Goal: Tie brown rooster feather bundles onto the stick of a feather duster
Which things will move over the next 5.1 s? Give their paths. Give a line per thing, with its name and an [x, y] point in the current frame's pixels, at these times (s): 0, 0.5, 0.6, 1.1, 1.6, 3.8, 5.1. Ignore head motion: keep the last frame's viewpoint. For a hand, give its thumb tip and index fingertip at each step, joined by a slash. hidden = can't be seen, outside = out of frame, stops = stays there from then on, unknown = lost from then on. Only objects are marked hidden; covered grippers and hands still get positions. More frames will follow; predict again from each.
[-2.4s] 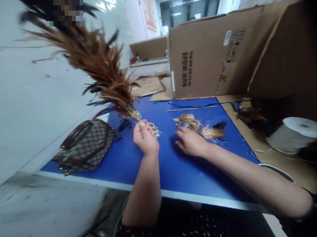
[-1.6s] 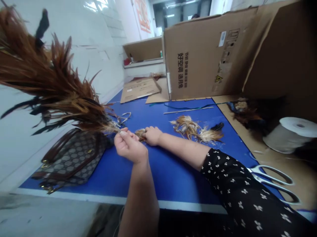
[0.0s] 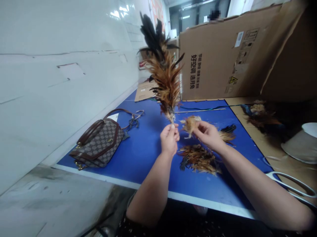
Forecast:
brown and black feather duster: [162, 74] [207, 78] [209, 78] [214, 79] [214, 79] [168, 77] [197, 88]
small tan feather tuft: [191, 124] [199, 126] [199, 126] [199, 127] [199, 126] [174, 120] [189, 124]
left hand: [176, 124]/[177, 127] [194, 134]/[194, 139] [194, 134]/[195, 139] [197, 136]/[198, 138] [196, 136]/[193, 142] [179, 127]/[181, 132] [192, 134]/[189, 139]
right hand: [191, 128]/[194, 132] [200, 129]/[205, 134] [201, 128]/[206, 133] [200, 128]/[206, 135] [199, 130]/[202, 134] [199, 145]/[193, 144] [193, 135]/[195, 136]

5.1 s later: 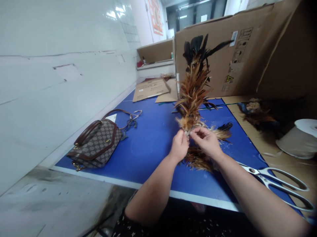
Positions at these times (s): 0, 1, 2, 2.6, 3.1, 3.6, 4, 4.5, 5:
brown and black feather duster: [193, 87] [206, 81] [208, 80] [198, 83] [210, 81] [197, 84] [205, 83] [199, 83] [179, 87]
small tan feather tuft: [186, 123] [188, 123] [188, 125] [186, 124] [188, 125] [186, 125] [189, 125] [187, 125] [178, 124]
left hand: [189, 132]/[186, 138] [192, 132]/[190, 137] [192, 134]/[190, 140] [190, 133]/[190, 138] [192, 134]/[192, 137] [192, 133]/[193, 133] [196, 136]/[196, 134] [192, 137]/[191, 140] [186, 132]/[185, 136]
right hand: [190, 133]/[192, 134] [193, 130]/[195, 133] [196, 131]/[196, 134] [192, 133]/[196, 136] [192, 132]/[195, 136] [192, 134]/[193, 137] [193, 132]/[193, 135] [191, 133]/[191, 135] [210, 140]/[208, 141]

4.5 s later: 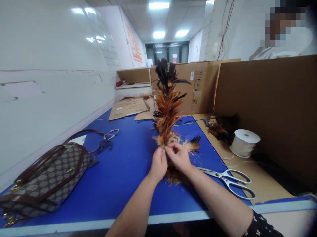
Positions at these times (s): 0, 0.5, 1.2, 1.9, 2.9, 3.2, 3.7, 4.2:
brown and black feather duster: [167, 107] [151, 109] [150, 111] [200, 126] [146, 127] [138, 141] [142, 142] [141, 144]
small tan feather tuft: [162, 140] [154, 141] hidden hidden hidden hidden hidden hidden
sheer white ribbon: hidden [230, 157] [249, 165] [263, 171] [227, 193] [222, 200] [224, 202] [213, 191]
left hand: [168, 152]/[167, 155] [162, 147]/[162, 152] [164, 147]/[163, 152] [208, 173]/[207, 180] [143, 164]/[143, 169] [124, 170]/[129, 171] [135, 166]/[131, 162] [209, 185]/[214, 200]
right hand: [166, 148]/[166, 149] [181, 152]/[180, 153] [254, 167]/[258, 171] [225, 156]/[223, 157] [230, 157]/[227, 159] [225, 158]/[221, 159] [232, 155]/[230, 158] [228, 164]/[227, 166]

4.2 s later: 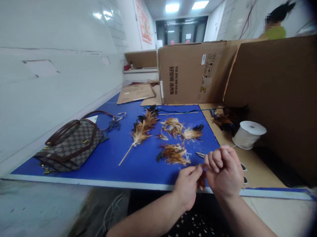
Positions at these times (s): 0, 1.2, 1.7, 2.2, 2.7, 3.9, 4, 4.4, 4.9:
brown and black feather duster: [144, 126] [144, 126] [144, 126] [144, 126] [144, 126] [146, 121] [145, 119] [156, 84] [207, 80]
sheer white ribbon: [204, 167] [200, 174] [197, 173] [191, 169] [183, 160] [189, 160] [189, 160] [182, 133] [197, 120]
right hand: [224, 148]/[223, 150] [210, 181]/[205, 170] [205, 177]/[198, 171] [201, 172]/[200, 169] [185, 170]/[180, 169] [192, 163]/[190, 163] [193, 162]/[190, 162] [181, 139]/[180, 138] [194, 120]/[196, 127]

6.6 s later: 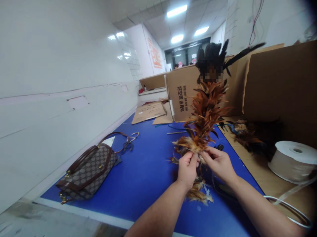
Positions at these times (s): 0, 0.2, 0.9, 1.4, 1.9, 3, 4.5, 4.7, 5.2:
brown and black feather duster: [208, 102] [210, 102] [212, 101] [214, 100] [228, 110] [198, 112] [222, 117] [223, 117] [225, 117]
left hand: [198, 153]/[200, 160] [197, 153]/[200, 161] [198, 153]/[200, 159] [198, 153]/[200, 160] [201, 155]/[203, 166] [198, 153]/[198, 156] [203, 155]/[203, 162] [201, 156]/[203, 164] [204, 163]/[209, 158]
right hand: [200, 153]/[199, 155] [201, 153]/[200, 159] [199, 152]/[197, 157] [200, 152]/[199, 162] [211, 144]/[210, 145] [202, 152]/[200, 155] [201, 151]/[203, 161] [201, 150]/[202, 156] [201, 148]/[202, 152]

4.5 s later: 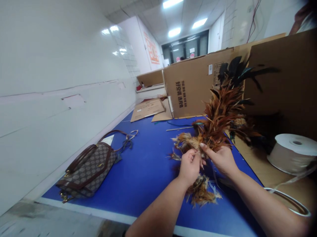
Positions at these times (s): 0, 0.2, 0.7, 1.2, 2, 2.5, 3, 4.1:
brown and black feather duster: [223, 111] [224, 111] [225, 111] [227, 112] [217, 102] [221, 108] [220, 106] [219, 103]
left hand: [203, 150]/[203, 157] [202, 152]/[203, 159] [204, 158]/[209, 153] [201, 154]/[206, 158] [200, 151]/[203, 148] [200, 152]/[205, 150] [199, 151]/[203, 155] [197, 150]/[199, 156]
right hand: [201, 146]/[203, 156] [201, 145]/[202, 151] [201, 143]/[202, 148] [198, 147]/[199, 152] [200, 148]/[209, 154] [201, 147]/[209, 154] [200, 148]/[205, 153] [200, 151]/[200, 155]

